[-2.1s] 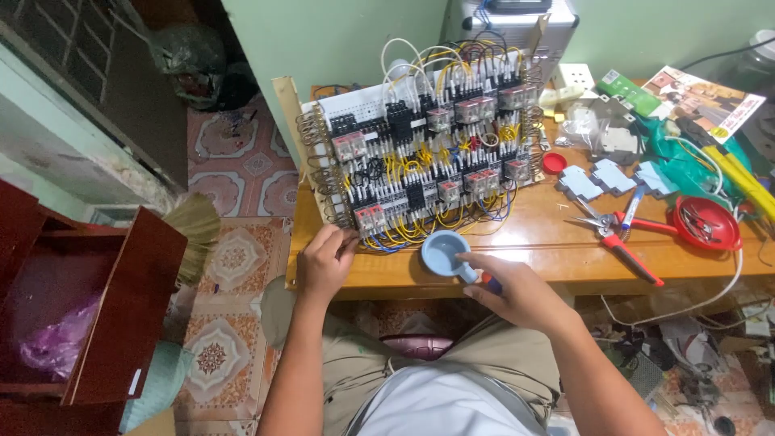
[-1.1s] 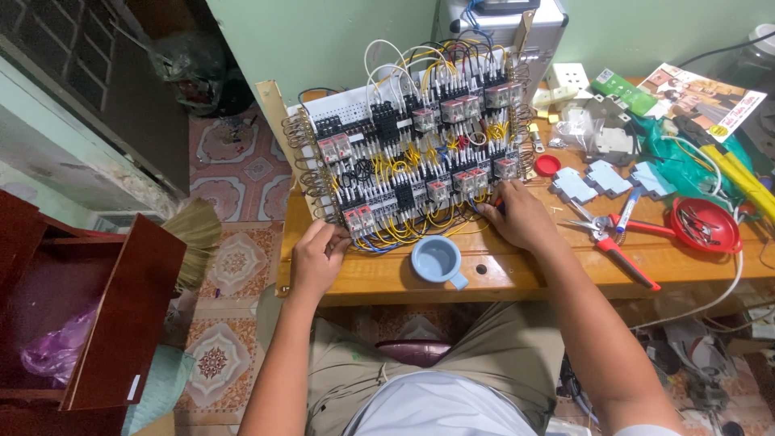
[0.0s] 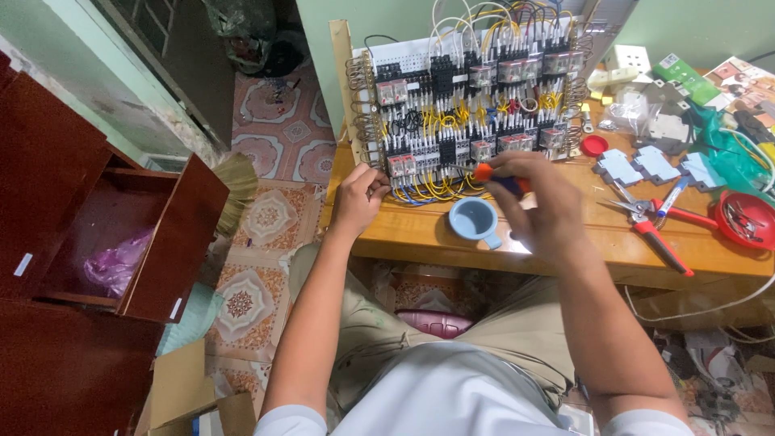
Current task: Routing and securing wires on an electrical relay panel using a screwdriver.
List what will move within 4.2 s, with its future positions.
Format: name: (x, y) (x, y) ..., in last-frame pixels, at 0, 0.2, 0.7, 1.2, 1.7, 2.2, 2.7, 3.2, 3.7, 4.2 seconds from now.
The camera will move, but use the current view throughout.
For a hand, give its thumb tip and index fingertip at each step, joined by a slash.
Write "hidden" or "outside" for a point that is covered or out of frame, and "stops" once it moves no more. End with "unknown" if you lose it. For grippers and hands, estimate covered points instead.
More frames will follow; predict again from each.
screwdriver with orange and blue handle: (489, 174) (447, 185) (413, 205) (407, 199) (407, 199) hidden hidden hidden (402, 201) (406, 200)
right hand: (484, 186)/(495, 173) (442, 199)/(446, 192) (412, 216)/(414, 211) (406, 211)/(407, 204) (406, 207)/(407, 198) (392, 215)/(391, 210) (383, 215)/(381, 208) (387, 218)/(386, 208) (396, 216)/(379, 201) (394, 209)/(386, 203)

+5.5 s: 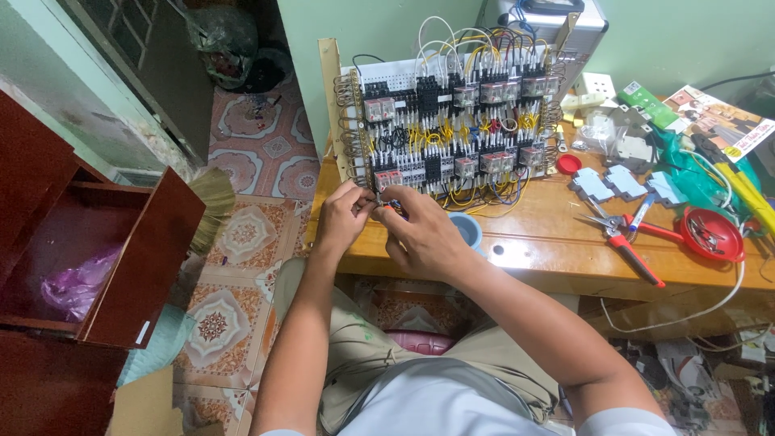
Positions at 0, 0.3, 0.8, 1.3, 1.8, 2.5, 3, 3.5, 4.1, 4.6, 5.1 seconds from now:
screwdriver with orange and blue handle: (394, 206) (398, 217) (547, 204) (563, 206) (561, 205) (409, 222) (400, 216) (402, 212) (401, 215) (393, 214) (385, 213)
left hand: (373, 205)/(374, 199) (373, 204)/(375, 200) (366, 194)/(366, 190) (460, 228)/(467, 226) (387, 188)/(389, 182) (360, 208)/(350, 182) (362, 200)/(352, 179) (363, 198)/(353, 178) (362, 199)/(353, 178) (375, 200)/(359, 176) (369, 198)/(356, 179)
right hand: (387, 226)/(380, 217) (390, 233)/(396, 235) (567, 204)/(575, 207) (581, 208)/(592, 206) (579, 208)/(589, 208) (415, 234)/(406, 231) (404, 227)/(397, 229) (407, 224)/(401, 225) (406, 226)/(400, 227) (387, 234)/(393, 233) (381, 225)/(369, 221)

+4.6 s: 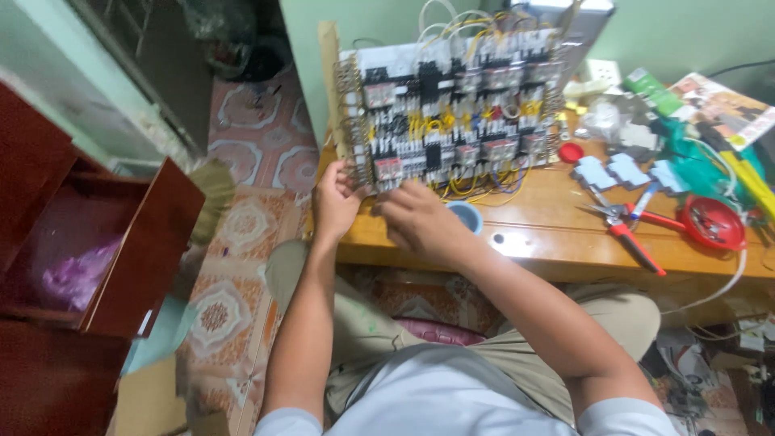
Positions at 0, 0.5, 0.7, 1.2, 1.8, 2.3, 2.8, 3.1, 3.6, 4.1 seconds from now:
screwdriver with orange and blue handle: (388, 202) (379, 201) (379, 200) (381, 199) (372, 194) stops
left hand: (371, 189)/(355, 165) (365, 187)/(352, 168) (358, 189)/(349, 169) (367, 186)/(354, 161) (356, 193)/(359, 180) (363, 183)/(347, 167) (366, 182)/(345, 164) (365, 181)/(346, 173) (364, 190)/(368, 182) (369, 187)/(366, 183)
right hand: (382, 222)/(387, 221) (375, 212)/(363, 209) (374, 227)/(359, 216) (364, 212)/(369, 204) (373, 206)/(356, 201) (373, 214)/(368, 201) (375, 207)/(365, 194) stops

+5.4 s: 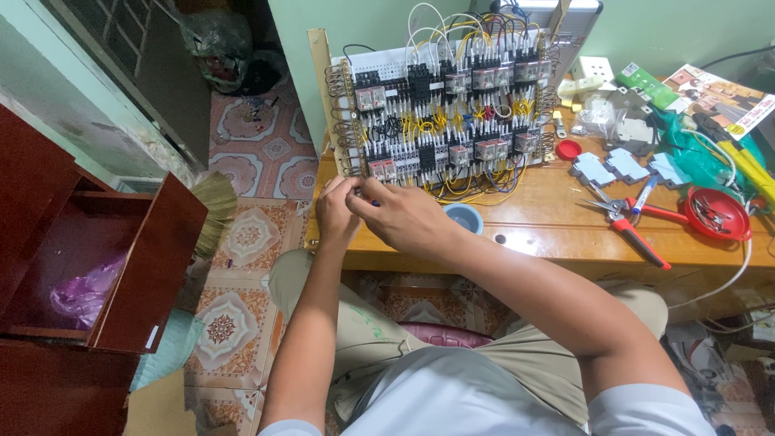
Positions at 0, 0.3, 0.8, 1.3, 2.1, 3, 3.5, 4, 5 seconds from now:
screwdriver with orange and blue handle: (372, 201) (370, 200) (369, 195) (371, 198) hidden (487, 187) (391, 197) (390, 198) (378, 205)
right hand: (371, 211)/(354, 202) (371, 217)/(347, 204) (369, 216)/(354, 200) (371, 214)/(353, 201) (371, 212)/(361, 201) (497, 200)/(504, 201) (402, 208)/(398, 211) (400, 211)/(401, 211) (371, 219)/(364, 210)

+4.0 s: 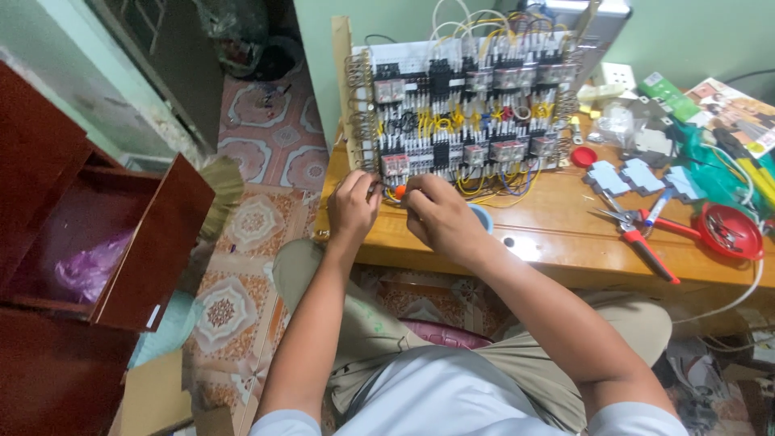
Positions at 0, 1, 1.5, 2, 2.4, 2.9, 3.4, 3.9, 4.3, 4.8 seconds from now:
screwdriver with orange and blue handle: (402, 193) (390, 199) (393, 198) (449, 205) (501, 212) (640, 258) (531, 231) (403, 192) (401, 191) hidden
left hand: (378, 188)/(378, 180) (376, 191)/(378, 181) (375, 190)/(376, 182) (374, 190)/(376, 180) (377, 184)/(375, 182) (464, 215)/(464, 210) (429, 205)/(432, 204) (378, 186)/(374, 172) (378, 185)/(373, 174) (377, 184)/(377, 179)
right hand: (411, 206)/(412, 207) (382, 212)/(375, 203) (386, 208)/(375, 200) (392, 212)/(382, 208) (511, 216)/(509, 210) (668, 264)/(679, 262) (550, 242)/(547, 238) (409, 201)/(403, 198) (404, 205)/(399, 201) (387, 215)/(379, 210)

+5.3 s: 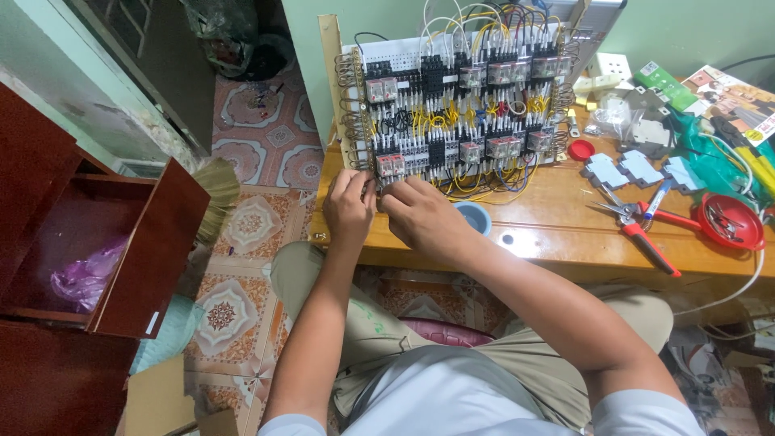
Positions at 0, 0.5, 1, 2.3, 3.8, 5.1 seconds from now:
left hand: (372, 183)/(371, 178) (372, 184)/(371, 179) (371, 186)/(370, 180) (370, 182)/(339, 155) (362, 196)/(333, 144) (370, 186)/(369, 184)
right hand: (391, 212)/(391, 210) (388, 215)/(384, 212) (371, 205)/(381, 195) (375, 213)/(371, 203) (385, 211)/(364, 210) (387, 207)/(370, 198)

